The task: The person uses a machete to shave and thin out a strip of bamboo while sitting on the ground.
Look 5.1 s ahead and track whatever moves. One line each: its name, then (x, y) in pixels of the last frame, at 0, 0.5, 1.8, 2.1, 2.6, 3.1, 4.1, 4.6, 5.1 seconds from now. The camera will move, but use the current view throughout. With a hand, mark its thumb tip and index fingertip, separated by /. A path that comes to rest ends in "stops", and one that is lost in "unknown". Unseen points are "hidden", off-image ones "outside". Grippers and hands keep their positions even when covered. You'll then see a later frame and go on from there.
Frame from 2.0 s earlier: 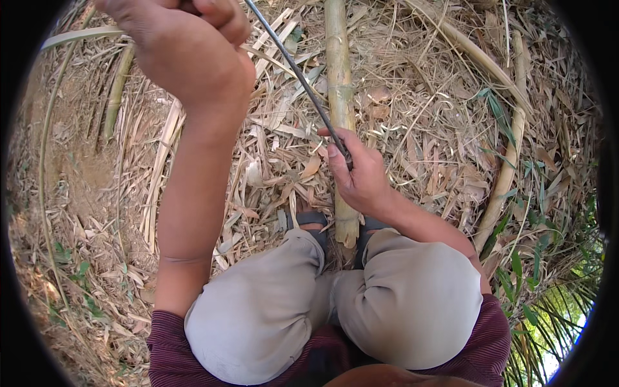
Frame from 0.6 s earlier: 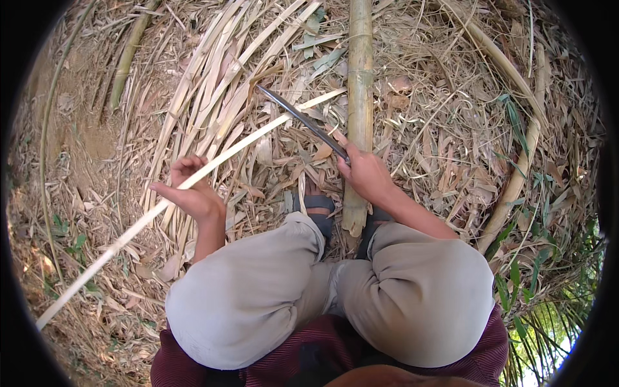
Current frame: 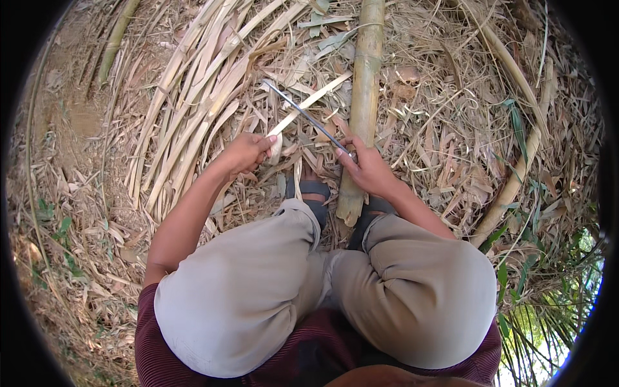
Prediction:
steel machete: (312, 121) (412, 80) (412, 84) (411, 90) (400, 94) (412, 74) (437, 74) (407, 77) (391, 88)
long pale bamboo strip: (276, 132) (308, 84) (343, 90) (344, 92) (347, 91) (347, 91) (346, 94) stops
left hand: (274, 138)/(266, 158) (303, 87)/(282, 113) (338, 91)/(325, 108) (338, 94)/(327, 110) (342, 94)/(329, 109) (343, 95)/(330, 111) (344, 94)/(331, 112) (345, 94)/(332, 111) (344, 98)/(329, 115)
right hand: (342, 153)/(345, 148) (421, 130)/(408, 134) (423, 121)/(420, 131) (426, 125)/(423, 137) (415, 124)/(417, 137) (423, 113)/(421, 126) (435, 98)/(424, 114) (425, 98)/(427, 120) (415, 108)/(420, 128)

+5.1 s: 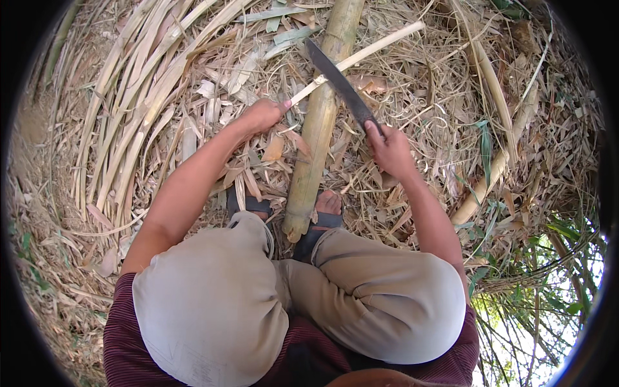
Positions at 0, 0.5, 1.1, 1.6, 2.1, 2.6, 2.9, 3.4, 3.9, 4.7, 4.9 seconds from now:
steel machete: (348, 94) (354, 91) (359, 88) (382, 84) (351, 91) (328, 103) (326, 99) (349, 89) (340, 103) (356, 87) (384, 79)
long pale bamboo strip: (295, 99) (301, 93) (299, 98) (295, 105) (300, 90) (300, 92) (300, 95) (307, 90) (302, 98) (299, 92) (299, 92)
left hand: (292, 100)/(273, 119) (297, 96)/(279, 118) (299, 100)/(279, 123) (296, 97)/(287, 117) (291, 92)/(284, 108) (293, 88)/(292, 103) (295, 95)/(290, 110) (299, 92)/(289, 107) (295, 103)/(289, 117) (294, 95)/(284, 107) (293, 94)/(284, 107)
right hand: (373, 120)/(376, 142) (387, 112)/(381, 134) (384, 107)/(385, 133) (387, 124)/(386, 137) (381, 137)/(384, 116) (372, 136)/(374, 120) (367, 134)/(369, 117) (380, 132)/(382, 114) (377, 139)/(378, 120) (378, 121)/(369, 136) (385, 116)/(375, 139)

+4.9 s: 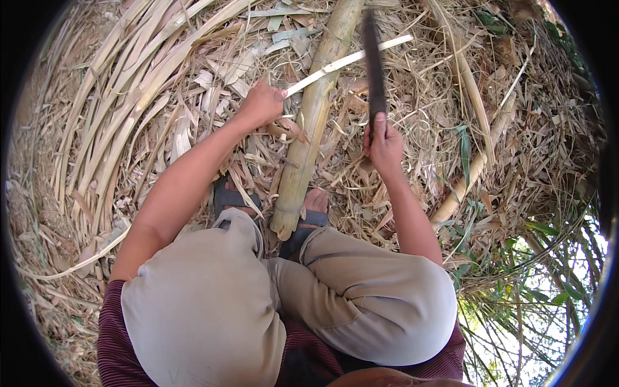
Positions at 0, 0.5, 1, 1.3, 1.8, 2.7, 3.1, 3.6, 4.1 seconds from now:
steel machete: (376, 82) (352, 84) (371, 76) (384, 73) (348, 84) (391, 66) (373, 70) (342, 86) (351, 85)
right hand: (375, 116)/(364, 138) (373, 111)/(371, 139) (367, 110)/(364, 137) (395, 101)/(380, 128) (370, 105)/(371, 133) (396, 89)/(381, 114) (385, 92)/(377, 118) (358, 111)/(364, 137) (364, 109)/(362, 134)

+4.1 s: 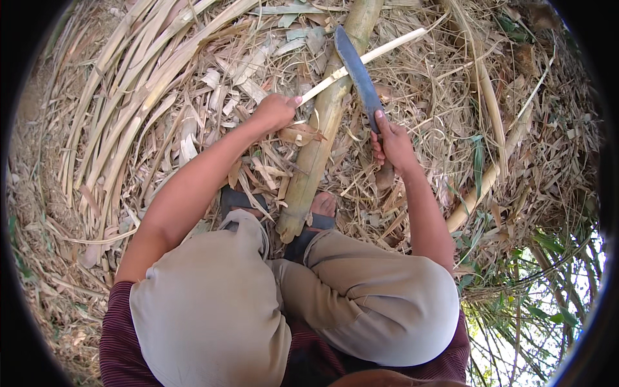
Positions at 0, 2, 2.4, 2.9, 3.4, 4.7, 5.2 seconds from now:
steel machete: (366, 87) (329, 99) (356, 93) (360, 89) (329, 98) (361, 96) (322, 136)
long pale bamboo strip: (307, 97) (312, 90) (312, 92) (317, 88) (310, 91) (314, 95) (327, 100)
left hand: (302, 96)/(286, 116) (307, 96)/(295, 109) (305, 94)/(297, 110) (309, 89)/(293, 100) (305, 97)/(291, 106) (308, 98)/(294, 122) (301, 121)/(295, 139)
right hand: (378, 113)/(374, 139) (375, 139)/(382, 124) (379, 133)/(385, 115) (384, 131)/(390, 117) (365, 141)/(371, 129) (373, 144)/(375, 140) (345, 173)/(355, 154)

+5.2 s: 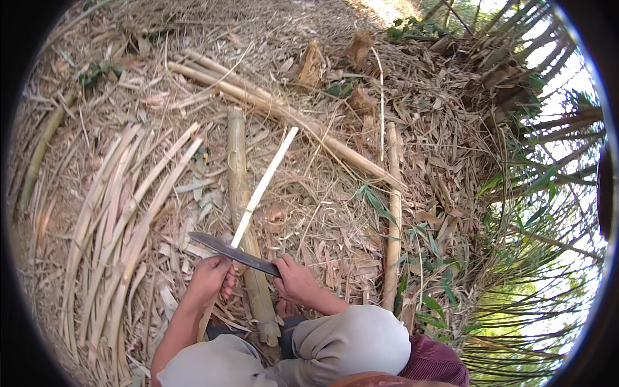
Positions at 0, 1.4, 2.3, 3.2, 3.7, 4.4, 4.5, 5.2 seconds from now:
steel machete: (250, 260) (303, 233) (306, 202) (340, 128) (265, 252) (341, 131) (278, 228) (340, 131)
long pale bamboo strip: (238, 235) (309, 329) (294, 322) (283, 325) (276, 317) (273, 323) (277, 320) (293, 342)
left hand: (230, 255)/(232, 268) (303, 347)/(303, 368) (291, 334)/(300, 357) (280, 337)/(294, 356) (277, 330)/(288, 345) (272, 335)/(283, 352) (274, 330)/(284, 348) (277, 371)/outside
right hand: (278, 276)/(276, 260) (372, 239)/(379, 230) (384, 197)/(385, 201) (372, 180)/(378, 186) (339, 234)/(344, 237) (372, 182)/(378, 188) (349, 225)/(358, 229) (370, 176)/(381, 180)

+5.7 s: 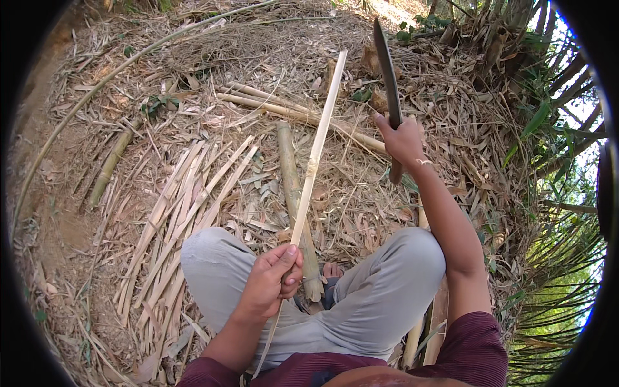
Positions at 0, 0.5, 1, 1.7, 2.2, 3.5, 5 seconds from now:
steel machete: (392, 92) (364, 96) (279, 144) (311, 110) (282, 210) (422, 108) (303, 207)
long pale bamboo strip: (302, 213) (302, 220) (295, 177) (298, 198) (294, 195) (282, 231) (323, 221)
left hand: (294, 247)/(299, 266) (288, 224)/(314, 239) (287, 185)/(296, 211) (293, 210)/(303, 241) (296, 215)/(305, 221) (277, 213)/(304, 225) (311, 216)/(319, 230)
right hand: (376, 117)/(388, 137) (333, 113)/(344, 122) (313, 184)/(337, 156) (340, 137)/(369, 125) (307, 226)/(343, 196) (422, 117)/(416, 149) (332, 228)/(371, 188)

